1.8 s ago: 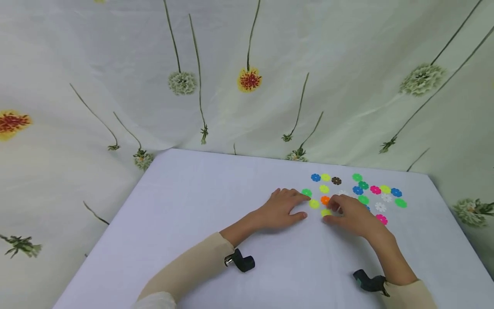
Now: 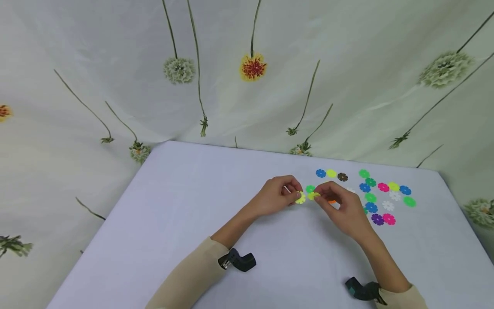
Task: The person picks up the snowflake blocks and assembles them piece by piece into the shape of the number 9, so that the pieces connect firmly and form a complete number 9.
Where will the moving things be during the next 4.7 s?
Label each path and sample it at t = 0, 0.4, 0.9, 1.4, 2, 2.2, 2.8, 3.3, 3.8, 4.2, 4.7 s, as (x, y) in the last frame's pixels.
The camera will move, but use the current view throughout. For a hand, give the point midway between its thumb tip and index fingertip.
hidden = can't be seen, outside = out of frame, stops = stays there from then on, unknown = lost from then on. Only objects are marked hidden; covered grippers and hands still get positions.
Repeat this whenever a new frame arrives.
yellow snowflake block: (300, 198) (302, 197) (301, 198) (301, 197) (301, 198) (302, 199) (298, 188) hidden hidden hidden (297, 199)
yellow snowflake block: (313, 196) (311, 196) (307, 196) (309, 194) (307, 194) (308, 194) (305, 187) (306, 186) (306, 188) stops
orange snowflake block: (332, 203) (332, 203) (332, 203) (332, 203) (332, 198) (332, 198) (320, 190) (316, 188) stops
right hand: (305, 195) (304, 196) (301, 198) (305, 192) (322, 198) (322, 197) (312, 188) (308, 189) (308, 191) stops

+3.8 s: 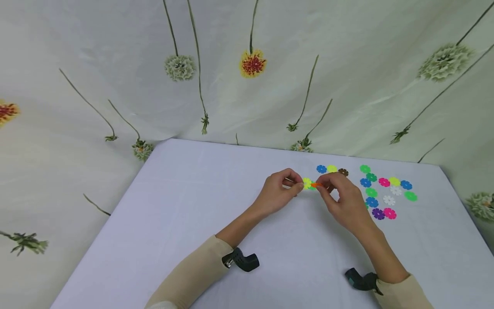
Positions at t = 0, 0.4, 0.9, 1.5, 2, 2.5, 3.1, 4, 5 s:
yellow snowflake block: hidden hidden (297, 194) (296, 197) (294, 201) (283, 203) (280, 205) (282, 203) (278, 207)
yellow snowflake block: (306, 184) (306, 185) (306, 187) (304, 191) (302, 194) (288, 196) (285, 198) (286, 196) (284, 201)
orange snowflake block: (315, 185) (315, 186) (313, 186) (310, 190) (309, 191) (294, 191) (292, 192) (292, 189) (291, 196)
light green snowflake block: (312, 188) (312, 188) (312, 188) (312, 188) (312, 188) (312, 188) (311, 185) (304, 186) (300, 193)
left hand: (292, 185) (292, 185) (293, 185) (293, 187) (292, 189) (278, 191) (276, 192) (276, 190) (277, 194)
right hand: (308, 187) (307, 187) (306, 189) (304, 191) (303, 190) (304, 184) (301, 184) (294, 183) (290, 190)

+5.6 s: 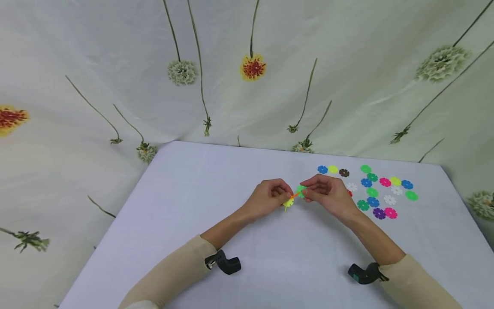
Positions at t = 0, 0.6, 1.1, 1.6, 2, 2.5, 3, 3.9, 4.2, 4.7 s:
yellow snowflake block: (286, 209) (289, 220) (286, 222) (284, 225) (285, 225) (283, 222) (284, 223) (282, 226) (279, 227) (284, 232)
yellow snowflake block: (289, 203) (287, 211) (283, 213) (281, 215) (282, 213) (279, 212) (280, 212) (279, 215) (277, 217) (281, 222)
orange snowflake block: (295, 196) (291, 204) (286, 205) (283, 206) (284, 206) (281, 204) (282, 205) (283, 208) (282, 209) (284, 215)
light green snowflake block: (300, 191) (297, 197) (294, 199) (291, 200) (291, 199) (288, 198) (289, 198) (289, 202) (288, 205) (290, 209)
blue snowflake block: (323, 169) (323, 169) (323, 169) (321, 169) (320, 168) (312, 178) (302, 194) (296, 200) (294, 202) (295, 205)
left hand: (282, 194) (286, 194) (281, 196) (278, 197) (278, 197) (276, 196) (277, 196) (278, 200) (277, 201) (280, 206)
right hand: (292, 188) (290, 189) (307, 177) (312, 169) (311, 166) (304, 176) (294, 193) (289, 201) (287, 202) (288, 207)

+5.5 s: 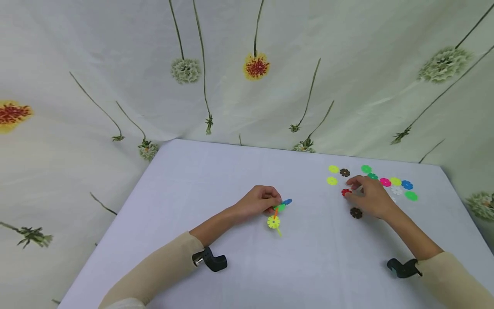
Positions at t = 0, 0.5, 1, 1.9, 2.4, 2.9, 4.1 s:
yellow snowflake block: (279, 232) (281, 230) (282, 230) (281, 235) (282, 236) (281, 238) (302, 248)
yellow snowflake block: (273, 222) (275, 221) (276, 221) (276, 225) (277, 225) (278, 227) (292, 244)
orange snowflake block: (276, 214) (277, 211) (278, 212) (278, 217) (279, 218) (282, 219) (288, 234)
light green snowflake block: (280, 208) (281, 205) (283, 206) (283, 211) (285, 212) (287, 214) (283, 225)
blue snowflake block: (287, 202) (287, 199) (288, 200) (290, 205) (292, 207) (293, 209) (285, 216)
red snowflake block: (347, 192) (347, 192) (336, 192) (301, 204) (301, 205) (302, 207) (290, 209)
left hand: (271, 202) (272, 201) (272, 202) (274, 205) (276, 207) stops
right hand: (334, 190) (337, 192) (326, 190) (290, 199) (289, 200) (290, 202) (305, 187)

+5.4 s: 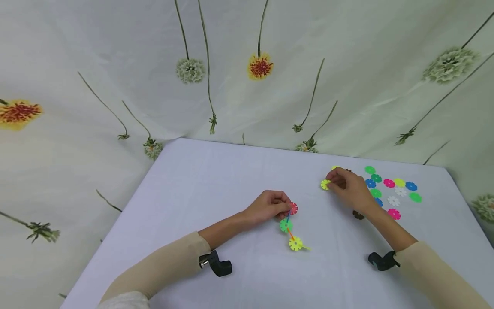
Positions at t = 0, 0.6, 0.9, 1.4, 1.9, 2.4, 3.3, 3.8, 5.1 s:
yellow snowflake block: (306, 249) (302, 245) (302, 246) (307, 249) (306, 247) (302, 247) (303, 249) (303, 253) (319, 256)
yellow snowflake block: (296, 244) (292, 239) (292, 241) (297, 243) (295, 242) (292, 244) (293, 245) (292, 247) (307, 256)
orange snowflake block: (291, 234) (288, 229) (287, 231) (292, 234) (290, 234) (287, 234) (288, 235) (289, 237) (300, 249)
light green snowflake block: (286, 225) (283, 220) (284, 222) (287, 224) (285, 223) (282, 225) (284, 226) (284, 228) (292, 242)
blue snowflake block: (288, 217) (286, 212) (286, 214) (290, 217) (288, 215) (284, 216) (286, 218) (286, 219) (291, 232)
red snowflake block: (293, 209) (291, 204) (291, 207) (295, 208) (293, 207) (290, 208) (291, 210) (292, 212) (291, 222)
yellow snowflake block: (326, 185) (303, 200) (299, 203) (299, 204) (300, 204) (297, 205) (298, 206) (300, 208) (298, 215)
brown snowflake block: (358, 215) (358, 215) (358, 215) (358, 215) (359, 213) (360, 212) (341, 207) (309, 208) (305, 210)
left hand: (281, 208) (280, 203) (280, 205) (283, 208) (282, 207) (279, 208) (279, 209) (281, 211) (292, 208)
right hand: (317, 182) (295, 200) (291, 203) (292, 205) (311, 204) (347, 212) (328, 205) (299, 203) (298, 202)

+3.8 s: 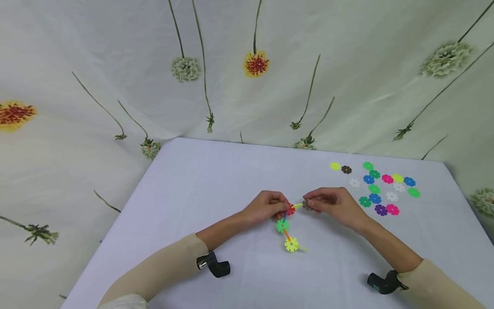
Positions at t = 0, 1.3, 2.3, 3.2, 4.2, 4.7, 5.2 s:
yellow snowflake block: (302, 251) (317, 253) (311, 253) (310, 252) (309, 251) (308, 252) (321, 248)
yellow snowflake block: (291, 245) (306, 253) (300, 254) (298, 254) (297, 253) (298, 254) (310, 252)
orange snowflake block: (287, 235) (298, 246) (291, 248) (289, 248) (289, 247) (289, 247) (300, 248)
light green snowflake block: (283, 226) (290, 240) (283, 241) (282, 241) (281, 241) (281, 241) (291, 242)
blue snowflake block: (285, 217) (289, 230) (282, 232) (280, 232) (280, 231) (280, 232) (288, 233)
red snowflake block: (290, 209) (289, 220) (281, 221) (279, 221) (278, 221) (278, 221) (285, 223)
yellow snowflake block: (298, 206) (296, 213) (287, 213) (286, 213) (283, 212) (284, 212) (289, 213)
brown snowflake block: (307, 205) (302, 208) (293, 207) (291, 207) (289, 206) (290, 207) (294, 206)
white snowflake block: (354, 183) (354, 183) (355, 183) (346, 182) (299, 204) stops
left hand: (279, 209) (290, 206) (280, 206) (279, 207) (278, 207) (278, 207) (283, 207)
right hand: (297, 201) (296, 199) (347, 183) (339, 180) (294, 204) stops

